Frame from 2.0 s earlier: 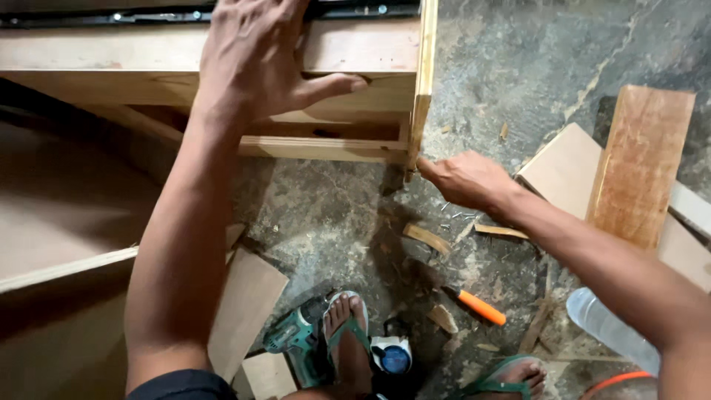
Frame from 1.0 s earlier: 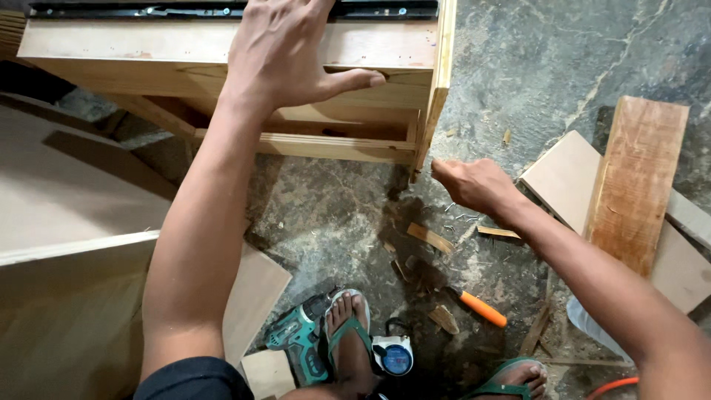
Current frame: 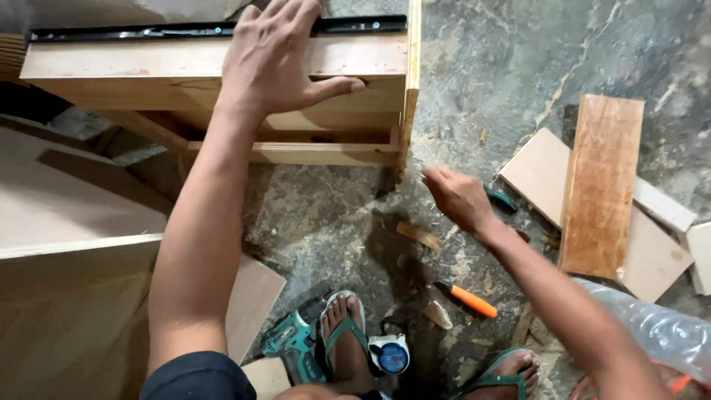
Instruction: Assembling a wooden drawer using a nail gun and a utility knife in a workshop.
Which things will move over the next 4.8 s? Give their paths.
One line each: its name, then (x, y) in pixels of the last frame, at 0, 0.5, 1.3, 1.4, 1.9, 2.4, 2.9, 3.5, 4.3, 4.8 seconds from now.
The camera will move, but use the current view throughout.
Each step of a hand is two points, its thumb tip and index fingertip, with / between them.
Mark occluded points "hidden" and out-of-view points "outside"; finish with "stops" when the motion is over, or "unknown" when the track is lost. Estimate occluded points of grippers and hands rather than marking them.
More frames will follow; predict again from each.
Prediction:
wooden drawer with black slide rail: (222, 87) (282, 98) (206, 126) (204, 129) (202, 127) (204, 123) (207, 122) (204, 121) (328, 127) (300, 131)
clear water bottle with blue cap: (655, 330) (655, 330) (602, 280) (565, 277) (419, 317) (414, 300) (418, 298) (483, 280) (610, 302) (601, 298)
left hand: (364, 88)/(321, 2) (360, 85)/outside (353, 120)/(306, 50) (353, 123)/(304, 54) (353, 127)/(301, 58) (354, 131)/(297, 65) (355, 129)/(298, 63) (353, 132)/(307, 64) (330, 124)/(319, 87) (342, 134)/(319, 66)
right hand: (428, 181)/(428, 181) (487, 307)/(481, 287) (587, 285)/(615, 257) (553, 287)/(566, 264) (413, 304)/(417, 286) (404, 268)/(403, 258) (405, 264)/(409, 256) (479, 289)/(487, 241) (625, 356)/(637, 280) (627, 362)/(661, 358)

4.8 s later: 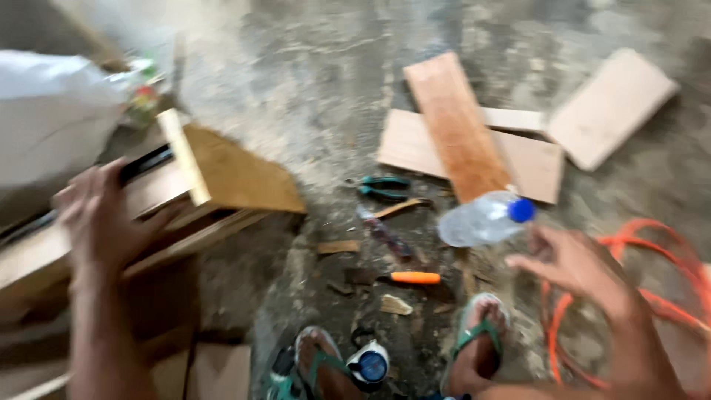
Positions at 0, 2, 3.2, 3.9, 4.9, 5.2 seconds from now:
wooden drawer with black slide rail: (139, 222) (87, 241) (66, 231) (52, 248) (48, 244) (45, 243)
dark red utility knife: (384, 234) (384, 234) (384, 234) (343, 215) (315, 203) (317, 207)
left hand: (181, 206)/(128, 166) (184, 195)/(114, 157) (172, 180)/(110, 145) (182, 199)/(111, 166) stops

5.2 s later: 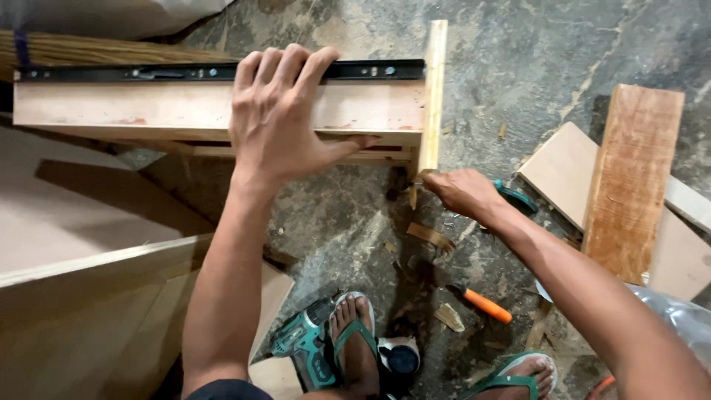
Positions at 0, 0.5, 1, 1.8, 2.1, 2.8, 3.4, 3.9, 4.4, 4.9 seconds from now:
wooden drawer with black slide rail: (228, 116) (231, 115) (227, 123) (226, 122) (225, 124) (222, 129) (225, 110) (225, 109) (241, 143) (284, 178)
dark red utility knife: (430, 182) (435, 192) (437, 186) (438, 184) (431, 188) (434, 186) (423, 182) (453, 200) (481, 200) (506, 322)
left hand: (382, 135)/(332, 56) (383, 134)/(333, 55) (379, 141)/(331, 64) (380, 139)/(334, 62) (376, 138)/(330, 62) (369, 134)/(321, 63) (378, 129)/(327, 51) (379, 118)/(335, 30) (336, 168)/(329, 71) (291, 168)/(341, 119)
right hand: (448, 186)/(433, 181) (430, 199)/(441, 199) (435, 191)/(447, 192) (438, 188)/(447, 191) (432, 191)/(442, 192) (436, 186)/(449, 191) (438, 184)/(423, 179) (448, 207)/(448, 207) (467, 208)/(461, 196) (492, 326)/(484, 311)

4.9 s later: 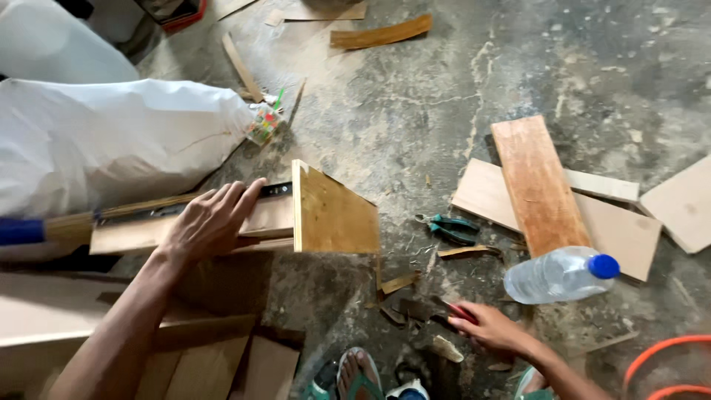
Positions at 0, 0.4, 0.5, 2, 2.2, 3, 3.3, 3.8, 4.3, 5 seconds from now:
wooden drawer with black slide rail: (239, 222) (291, 224) (306, 213) (258, 214) (259, 213) (268, 166) (295, 159) (283, 154) (282, 143) (301, 134)
dark red utility knife: (462, 314) (492, 319) (496, 327) (467, 333) (470, 341) (472, 349) (470, 338) (459, 297) (356, 265) (355, 274)
left hand: (244, 218)/(261, 180) (270, 188)/(314, 180) (284, 178)/(332, 181) (231, 189)/(210, 189) (257, 177)/(189, 154) (250, 138)/(228, 94) (279, 123)/(258, 86) (289, 154)/(274, 125) (304, 237)/(296, 226) (313, 230)/(299, 228)
right hand: (451, 320)/(447, 314) (479, 319)/(474, 318) (480, 321)/(478, 312) (466, 325)/(460, 320) (464, 330)/(457, 324) (470, 344)/(460, 342) (468, 334)/(458, 326) (450, 276)/(432, 277) (359, 250)/(345, 249) (357, 258)/(336, 261)

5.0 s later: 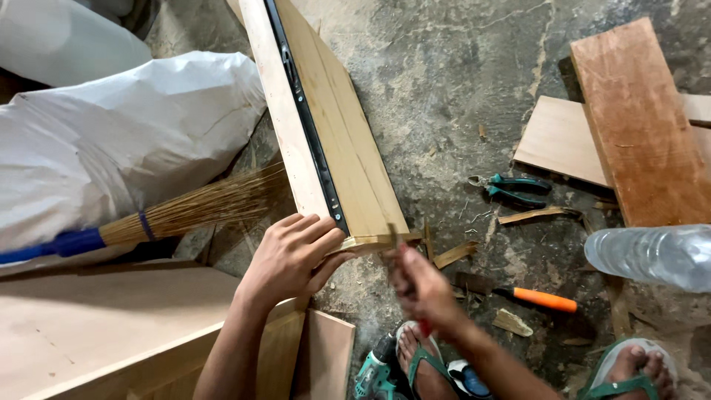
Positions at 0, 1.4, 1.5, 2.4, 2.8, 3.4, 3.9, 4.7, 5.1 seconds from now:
dark red utility knife: (409, 278) (386, 269) (385, 267) (385, 264) stops
right hand: (409, 260)/(385, 264) (390, 279)/(377, 273) (389, 274)/(377, 274) (383, 270)/(381, 273) (391, 272)/(376, 276) (390, 265)/(377, 279) (387, 276)/(383, 275) (391, 274)/(381, 282) (384, 273)/(386, 278)

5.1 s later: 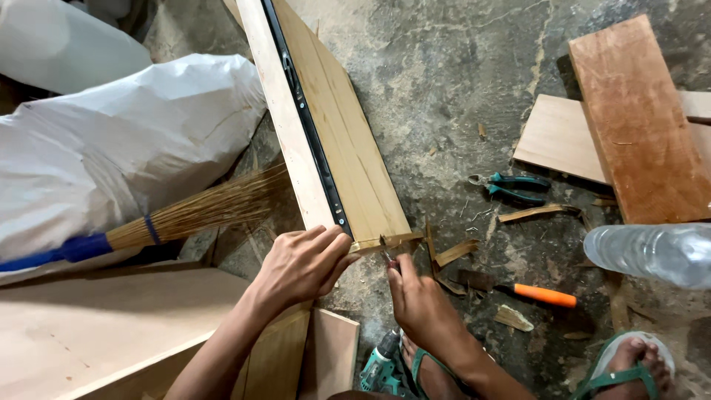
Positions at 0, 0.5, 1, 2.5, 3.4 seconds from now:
wooden drawer with black slide rail: (323, 131) (325, 135) (308, 139) (249, 175) (279, 170)
clear water bottle with blue cap: (654, 252) (654, 252) (654, 252) (509, 221) (568, 218)
dark red utility knife: (393, 263) (436, 288) (491, 266) (471, 274) (471, 274)
left hand: (356, 253)/(338, 254) (356, 256)/(341, 255) (347, 260)/(329, 257) (329, 271)/(328, 258) (346, 263)/(331, 257)
right hand: (388, 273)/(390, 276) (432, 254)/(404, 265) (505, 259)/(506, 246) (466, 255)/(430, 207) (556, 234)/(595, 163)

